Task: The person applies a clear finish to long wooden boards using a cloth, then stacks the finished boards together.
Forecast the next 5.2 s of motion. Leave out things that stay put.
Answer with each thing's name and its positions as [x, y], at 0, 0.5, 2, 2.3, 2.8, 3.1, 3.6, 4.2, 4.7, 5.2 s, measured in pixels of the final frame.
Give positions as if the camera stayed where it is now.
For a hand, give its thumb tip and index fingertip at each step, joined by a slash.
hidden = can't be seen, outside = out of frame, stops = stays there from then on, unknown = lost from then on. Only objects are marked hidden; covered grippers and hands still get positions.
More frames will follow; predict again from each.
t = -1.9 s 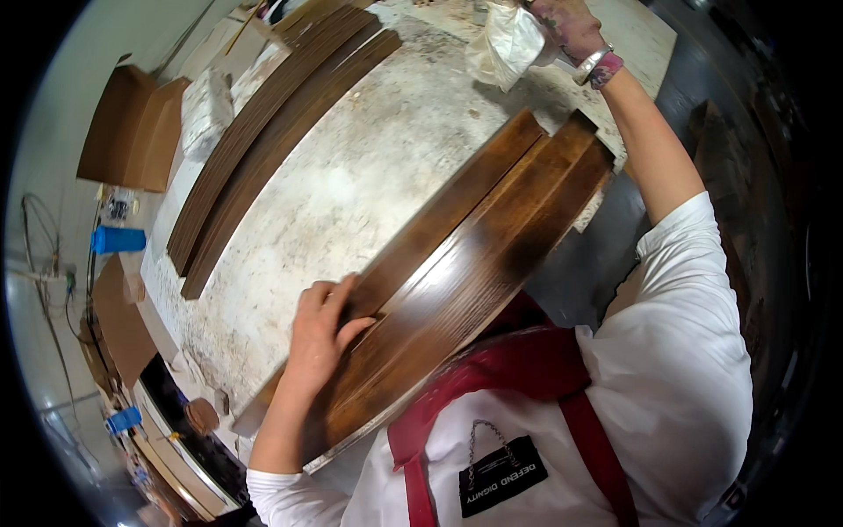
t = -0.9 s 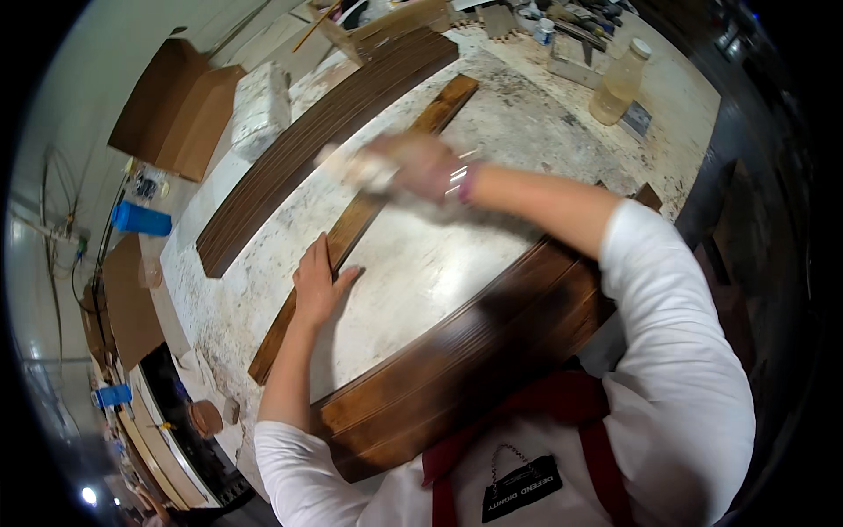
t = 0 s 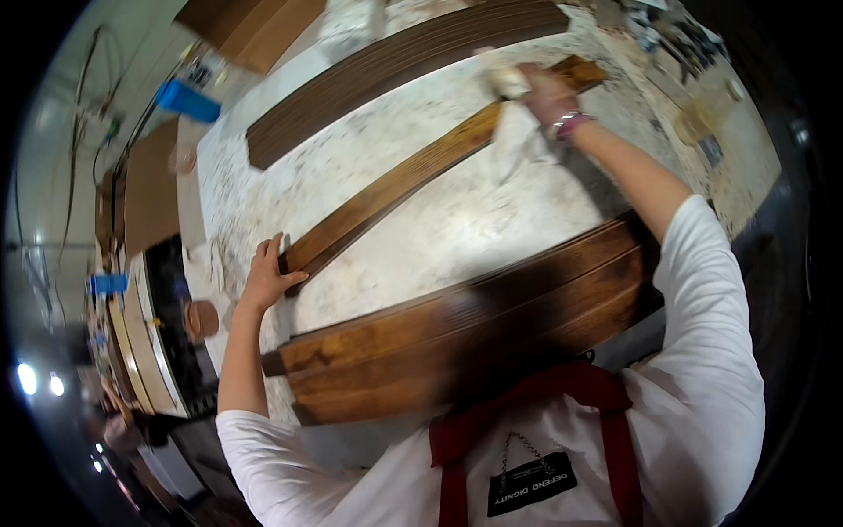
stained white cloth: [514, 99] [290, 262] [573, 80] [714, 131] [711, 158] [712, 178] [716, 186] [715, 184] [762, 144] [338, 225]
long brown wooden board: [421, 167] [422, 172] [415, 164] [486, 220] [492, 234] [496, 265] [469, 272] [477, 271] [494, 293] [494, 293]
long brown wooden board: [411, 187] hidden hidden [422, 157] [422, 157] [422, 157] [422, 157] [422, 157] [422, 157] [440, 161]
left hand: [305, 274]/[284, 230] [294, 291]/[264, 245] [344, 321]/[335, 294] [368, 329]/[371, 285] [396, 326]/[386, 279] [400, 338]/[398, 296] [277, 339]/[279, 330] [265, 334]/[294, 333] [283, 315]/[260, 288] [296, 297]/[285, 273]
right hand: [497, 101]/[492, 86] [314, 252]/[308, 248] [571, 76]/[554, 53] [707, 77]/[714, 55] [707, 164]/[718, 143] [708, 172]/[714, 151] [724, 174]/[710, 172] [719, 166]/[706, 159] [753, 135]/[741, 124] [328, 272]/[307, 261]

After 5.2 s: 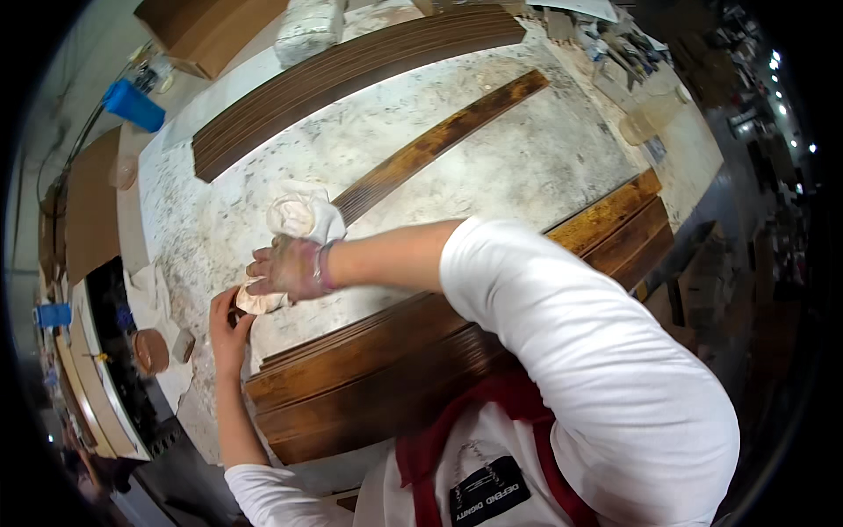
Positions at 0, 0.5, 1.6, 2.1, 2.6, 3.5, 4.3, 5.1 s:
stained white cloth: [296, 235] [451, 106] [394, 175] [415, 152] [331, 224] [701, 221] [669, 222] [678, 186]
long brown wooden board: [395, 169] [393, 169] [376, 201] [376, 185] [382, 193] [379, 133] [488, 281] [479, 332]
left hand: [251, 315]/[238, 289] [301, 247]/[284, 214] [375, 221]/[364, 186] [374, 226]/[362, 187] [271, 331]/[249, 312] [337, 204]/[324, 189] [436, 371]/[428, 349] [473, 394]/[469, 355]
right hand: [287, 286]/[263, 274] [454, 113]/[455, 105] [408, 171]/[409, 163] [432, 165]/[424, 151] [327, 235]/[328, 232] [718, 199]/[718, 185] [671, 201]/[661, 169] [681, 168]/[660, 141]

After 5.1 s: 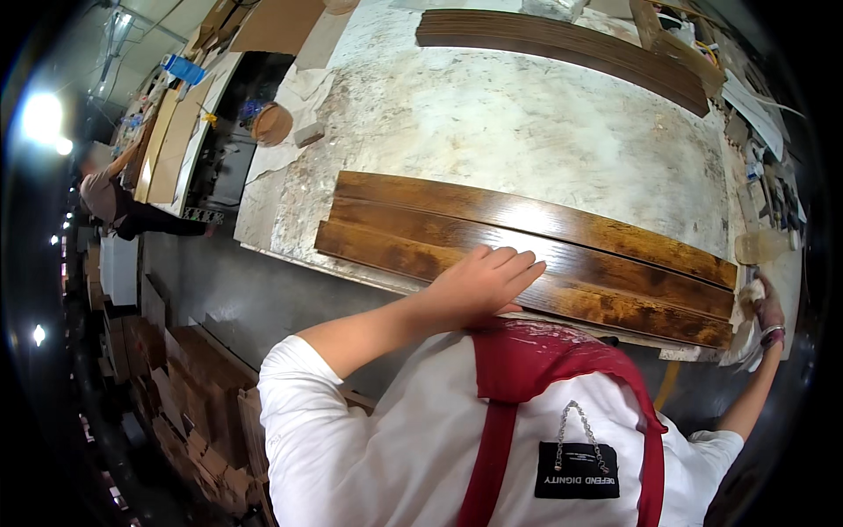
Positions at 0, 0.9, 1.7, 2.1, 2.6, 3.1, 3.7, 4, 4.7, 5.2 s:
stained white cloth: [748, 323] [694, 254] [695, 256] [676, 207] [639, 156] [699, 199] [444, 146] [559, 151] [666, 188] [704, 228]
bundle of dark wooden boards: [573, 42] [576, 51] [574, 108] [572, 102] [558, 102] stops
long brown wooden board: [540, 292] [512, 320] stops
long brown wooden board: hidden hidden hidden [576, 133] [564, 178] [573, 179] [536, 174] [520, 165] [527, 165] [552, 201]
left hand: [515, 309]/[541, 266] [507, 60]/[508, 16] [466, 111]/[491, 69] [480, 124]/[503, 96] [503, 161]/[514, 140] [445, 171]/[456, 126] [395, 170]/[402, 122] [387, 149]/[392, 134] [364, 124]/[371, 143] [399, 127]/[387, 122]
right hand: [759, 308]/[758, 275] [649, 254]/[656, 219] [647, 244]/[655, 214] [673, 214]/[677, 185] [606, 174]/[605, 161] [703, 193]/[704, 178] [396, 165]/[400, 164] [535, 137]/[533, 122] [674, 190]/[668, 172] [713, 229]/[712, 213]

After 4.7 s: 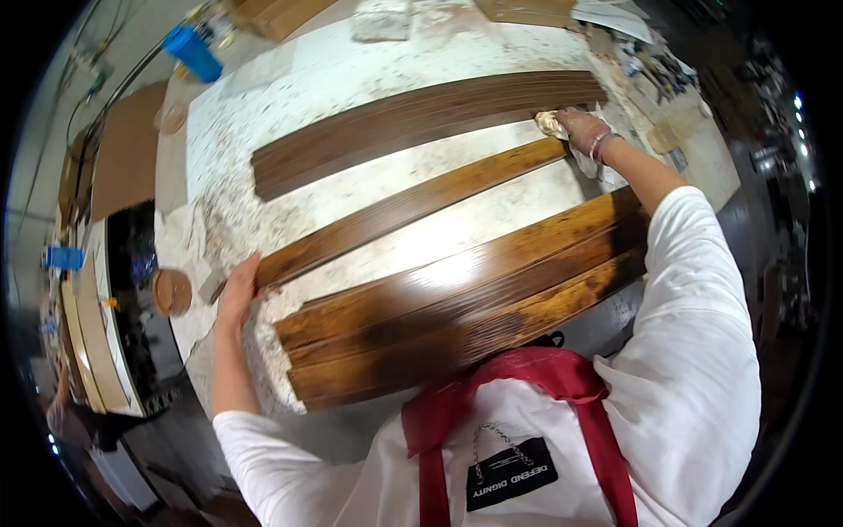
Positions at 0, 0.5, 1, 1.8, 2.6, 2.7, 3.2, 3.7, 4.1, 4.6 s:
stained white cloth: [564, 136] [613, 145] [619, 131] [690, 125] [487, 110] [473, 119] [467, 128] [343, 222] [338, 219] [603, 76]
long brown wooden board: [428, 198] [473, 219] [452, 205] [460, 195] [475, 291] stops
long brown wooden board: hidden hidden hidden hidden hidden hidden [418, 161] [446, 154] [449, 150] [406, 153]
left hand: [255, 254]/[272, 267] [293, 243]/[278, 244] [441, 213]/[444, 193] [427, 261]/[423, 212] [277, 209]/[250, 182] [279, 210]/[253, 182] [280, 238]/[270, 218] [292, 242]/[290, 229] [295, 238]/[292, 225] [228, 302]/[236, 293]
right hand: [572, 134]/[558, 120] [621, 142]/[613, 128] [636, 127]/[624, 105] [729, 103]/[737, 89] [496, 90]/[480, 69] [484, 111]/[467, 93] [478, 119]/[456, 102] [317, 207]/[318, 202] [303, 211]/[306, 197] [643, 58]/[631, 52]

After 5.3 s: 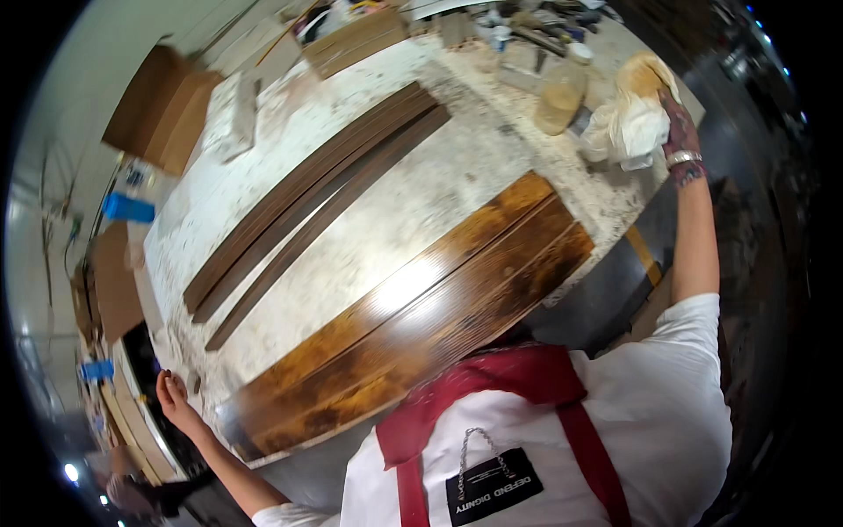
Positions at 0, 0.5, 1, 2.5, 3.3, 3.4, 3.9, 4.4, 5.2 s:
stained white cloth: [632, 116] [552, 54] [607, 62] [582, 157] [628, 176] [638, 155] [306, 176] [220, 319] [238, 287]
clear bottle of finish: [561, 92] [571, 100] [602, 100] [554, 111] [578, 90] [573, 98] stops
long brown wooden board: [320, 219] [320, 219] [320, 219] [320, 219] [320, 219] [320, 219] [320, 219] [353, 209] [352, 214]
left hand: [166, 379]/[164, 370] [653, 450]/[679, 458] [606, 177]/[615, 117] [536, 123]/[571, 104] [579, 118]/[562, 78] [535, 138]/[532, 99] [215, 350]/[199, 327] [232, 327]/[227, 324] [232, 327]/[227, 324]
right hand: [678, 100]/[660, 88] [572, 56]/[566, 29] [620, 78]/[621, 45] [611, 158]/[587, 152] [668, 185]/[645, 168] [660, 167]/[652, 149] [317, 169]/[316, 144] [219, 319]/[215, 311] [235, 287]/[233, 275]

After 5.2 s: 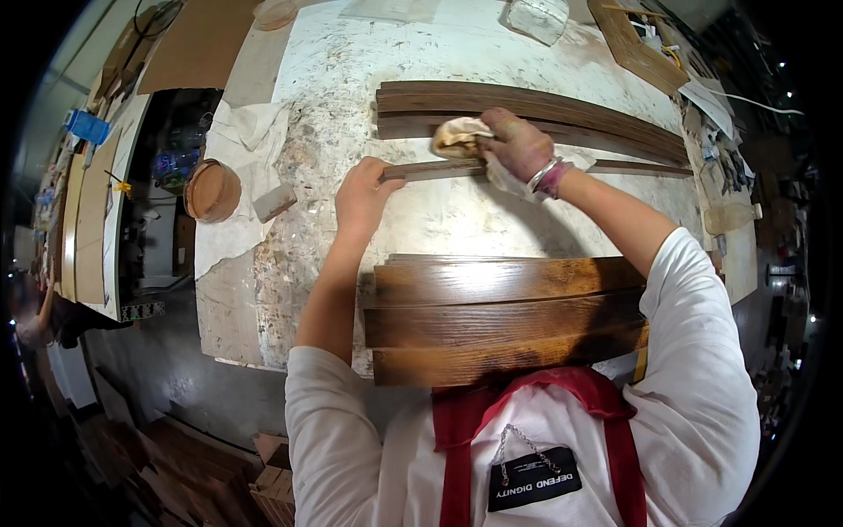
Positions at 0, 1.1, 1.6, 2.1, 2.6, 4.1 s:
stained white cloth: [477, 145] [641, 165] [591, 166] [655, 176] [690, 226] [671, 132]
long brown wooden board: [540, 166] [523, 174] [513, 173] [491, 169] [521, 222] [566, 270]
long brown wooden board: [547, 132] [547, 132] [547, 132] [547, 132] [547, 132] [538, 149]
left hand: [397, 181]/[387, 174] [389, 180]/[382, 171] [375, 187]/[371, 180] [326, 175]/[325, 178] [336, 257]/[334, 245] [480, 165]/[488, 129]
right hand: [477, 142]/[479, 129] [642, 147]/[638, 148] [590, 179]/[594, 169] [658, 180]/[663, 156] [694, 242]/[687, 203] [669, 137]/[664, 138]

